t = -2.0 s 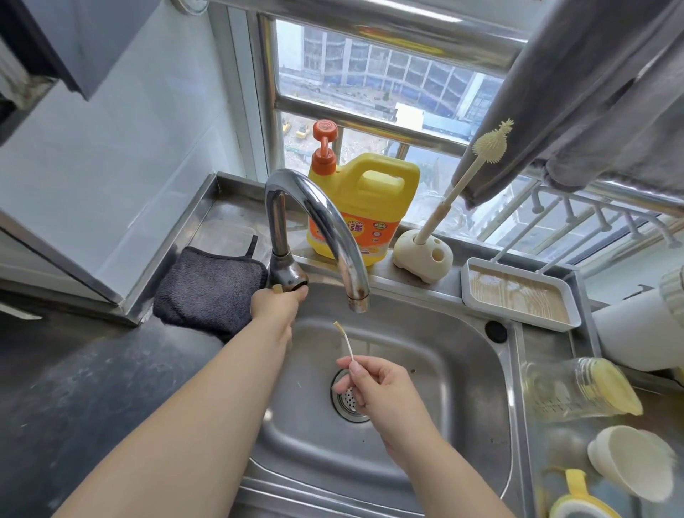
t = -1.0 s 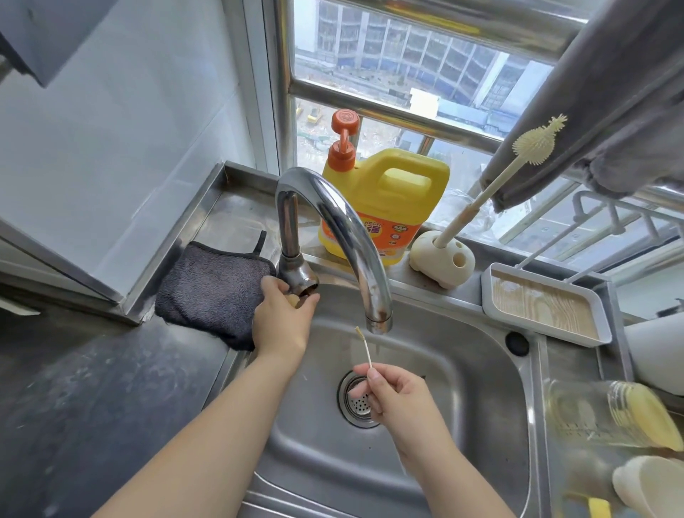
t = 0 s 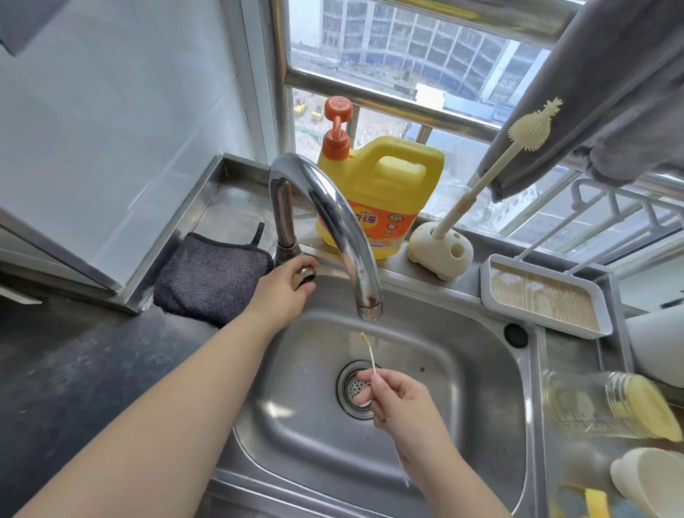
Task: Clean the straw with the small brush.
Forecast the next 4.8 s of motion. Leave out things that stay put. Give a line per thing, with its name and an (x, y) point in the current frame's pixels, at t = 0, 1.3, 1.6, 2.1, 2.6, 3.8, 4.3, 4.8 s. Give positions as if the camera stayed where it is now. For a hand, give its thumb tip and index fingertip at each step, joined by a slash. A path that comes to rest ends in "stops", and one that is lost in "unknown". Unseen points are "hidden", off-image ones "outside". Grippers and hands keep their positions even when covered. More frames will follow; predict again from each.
thin white straw brush with yellow tip: (374, 367) (359, 359) (357, 354) (335, 381) (292, 388) (290, 395) (282, 399) (285, 406)
short clear straw with amber end: hidden hidden hidden (298, 348) (273, 344) (256, 361) (245, 363) (248, 369)
left hand: (313, 280)/(315, 261) (313, 284)/(321, 267) (316, 285)/(323, 265) (335, 354)/(336, 354) (307, 345)/(306, 348) (296, 354)/(296, 352) (287, 353)/(287, 352) (290, 360)/(290, 360)
right hand: (371, 377)/(357, 380) (359, 369)/(343, 373) (356, 365)/(342, 367) (329, 356)/(311, 360) (333, 319)/(330, 321) (311, 286)/(299, 292) (302, 287)/(293, 292) (301, 287)/(295, 284)

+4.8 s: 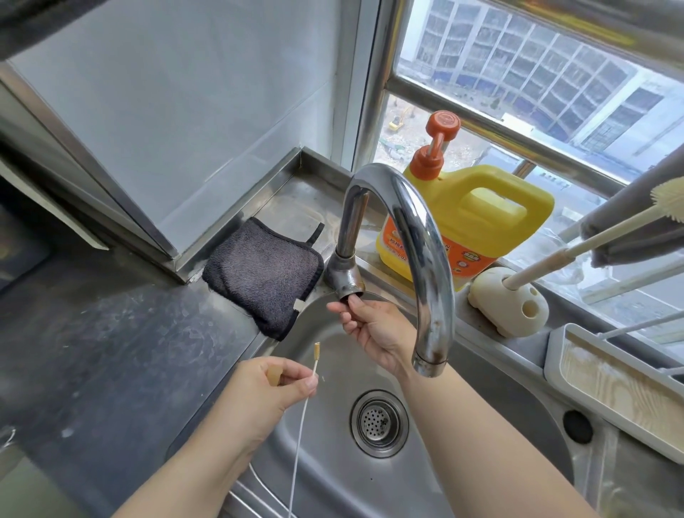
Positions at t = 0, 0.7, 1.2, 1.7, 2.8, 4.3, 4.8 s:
thin white straw brush with yellow tip: (300, 429) (300, 437) (306, 436) (349, 445) (373, 440) (340, 425) (336, 429)
short clear straw with amber end: (274, 376) (270, 389) (278, 382) (334, 384) hidden (345, 378) (344, 381)
left hand: (318, 380)/(318, 379) (318, 391)/(316, 392) (322, 385)/(320, 386) (374, 396)/(371, 399) (352, 388)/(362, 401) (364, 377)/(365, 392) (370, 379)/(375, 395)
right hand: (346, 302)/(341, 298) (348, 301)/(347, 302) (348, 301)/(339, 306) (379, 379)/(366, 375) (378, 370)/(369, 372) (379, 345)/(368, 354) (369, 351)/(365, 356)

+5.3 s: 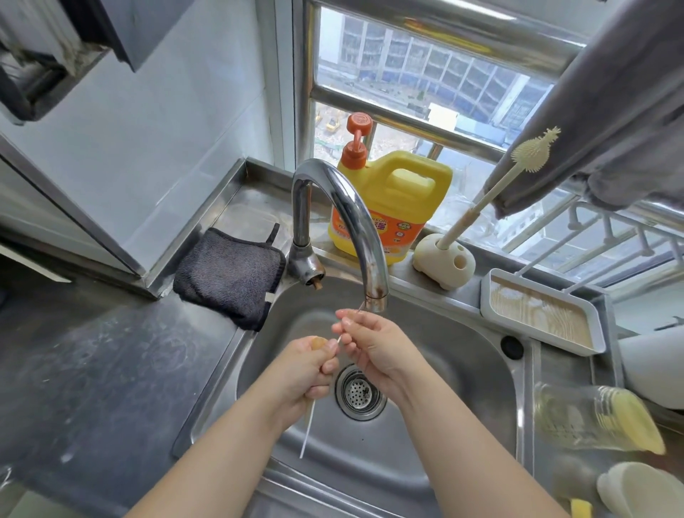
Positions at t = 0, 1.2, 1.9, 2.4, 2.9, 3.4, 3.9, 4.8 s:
thin white straw brush with yellow tip: (321, 382) (395, 342) (385, 339) (379, 361) (372, 372) (370, 364) (375, 366) (403, 340)
short clear straw with amber end: (317, 344) (357, 322) (358, 327) (357, 334) (353, 328) (347, 335) (347, 336) (347, 324)
left hand: (339, 340)/(339, 351) (366, 330)/(375, 316) (355, 345)/(371, 345) (342, 350)/(360, 355) (338, 342)/(350, 347) (340, 318)/(353, 344) (333, 335)/(333, 366) (356, 329)/(366, 325)
right hand: (339, 319)/(336, 319) (375, 329)/(369, 328) (351, 327)/(352, 325) (352, 307)/(358, 322) (336, 320)/(342, 337) (341, 307)/(344, 330) (355, 303)/(350, 324) (388, 332)/(380, 335)

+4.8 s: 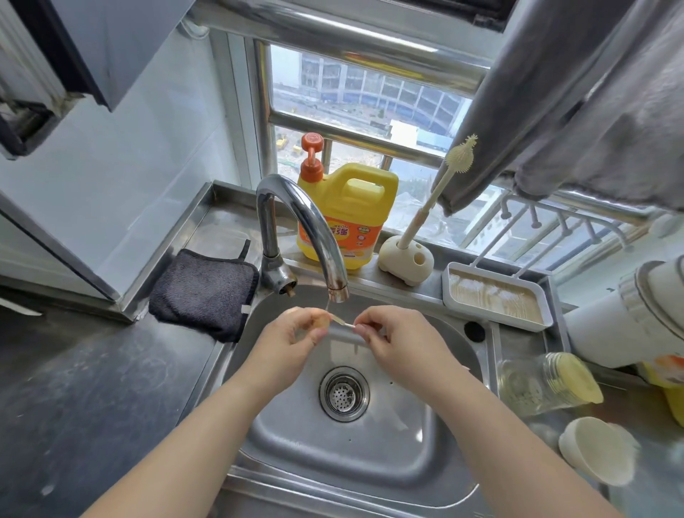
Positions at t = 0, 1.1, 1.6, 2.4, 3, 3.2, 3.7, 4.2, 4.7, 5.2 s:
thin white straw brush with yellow tip: (369, 329) (358, 307) (348, 321) (352, 312) (349, 305) (349, 304) (366, 296) (346, 308) (344, 309) (363, 295)
left hand: (327, 326)/(337, 321) (327, 314)/(333, 320) (328, 322)/(337, 330) (316, 309)/(317, 317) (327, 313)/(336, 315) (325, 308)/(328, 318) (324, 315)/(319, 324) (325, 314)/(322, 316) (324, 311)/(334, 316) (312, 311)/(321, 329)
right hand: (355, 323)/(348, 327) (350, 303)/(349, 307) (343, 319)/(337, 322) (355, 310)/(345, 313) (348, 302)/(341, 307) (347, 299)/(339, 303) (362, 290)/(355, 293) (342, 303)/(335, 306) (340, 301)/(334, 305) (356, 288)/(349, 292)

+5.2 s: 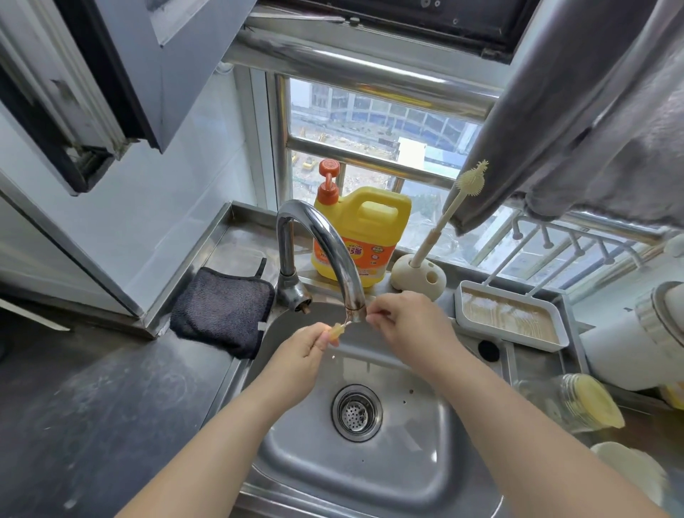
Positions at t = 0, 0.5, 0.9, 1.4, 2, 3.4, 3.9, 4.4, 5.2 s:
thin white straw brush with yellow tip: (378, 314) (370, 321) (380, 320) (381, 325) (382, 321) (366, 324) (369, 316) (378, 312) (376, 318)
left hand: (328, 330)/(337, 347) (332, 330)/(334, 345) (339, 331)/(333, 342) (337, 339)/(332, 344) (336, 337)/(332, 347) (341, 328)/(341, 339) (338, 326)/(338, 328) (333, 319)/(333, 345) (338, 330)/(330, 338)
right hand: (372, 307)/(364, 311) (363, 315)/(358, 319) (371, 315)/(363, 321) (373, 319)/(363, 323) (376, 313)/(367, 318) (358, 319)/(354, 322) (365, 310)/(359, 315) (371, 304)/(363, 309) (366, 309)/(361, 314)

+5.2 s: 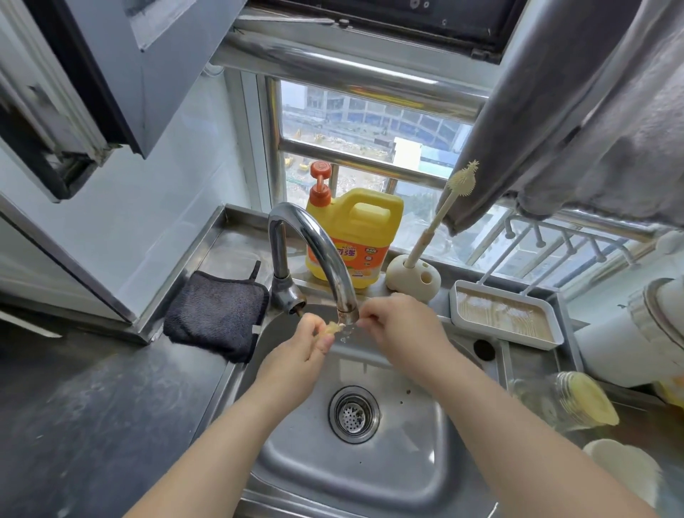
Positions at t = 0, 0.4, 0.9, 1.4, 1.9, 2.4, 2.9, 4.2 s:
thin white straw brush with yellow tip: (369, 319) (379, 320) (378, 319) (385, 322) (364, 338) (362, 335) (362, 320) (359, 333)
short clear straw with amber end: (331, 329) (333, 330) (326, 331) (331, 337) (336, 352) (340, 354) (342, 335) (335, 347)
left hand: (331, 332)/(324, 341) (332, 330)/(344, 335) (334, 329)/(333, 342) (333, 342)/(335, 352) (333, 347)/(345, 355) (334, 364)/(347, 361) (343, 328)/(331, 357) (325, 351)/(328, 354)
right hand: (359, 311)/(354, 316) (361, 317)/(357, 321) (363, 320)/(363, 327) (374, 320)/(367, 327) (339, 340)/(337, 333) (337, 326)/(341, 345) (339, 320)/(345, 336) (335, 324)/(338, 338)

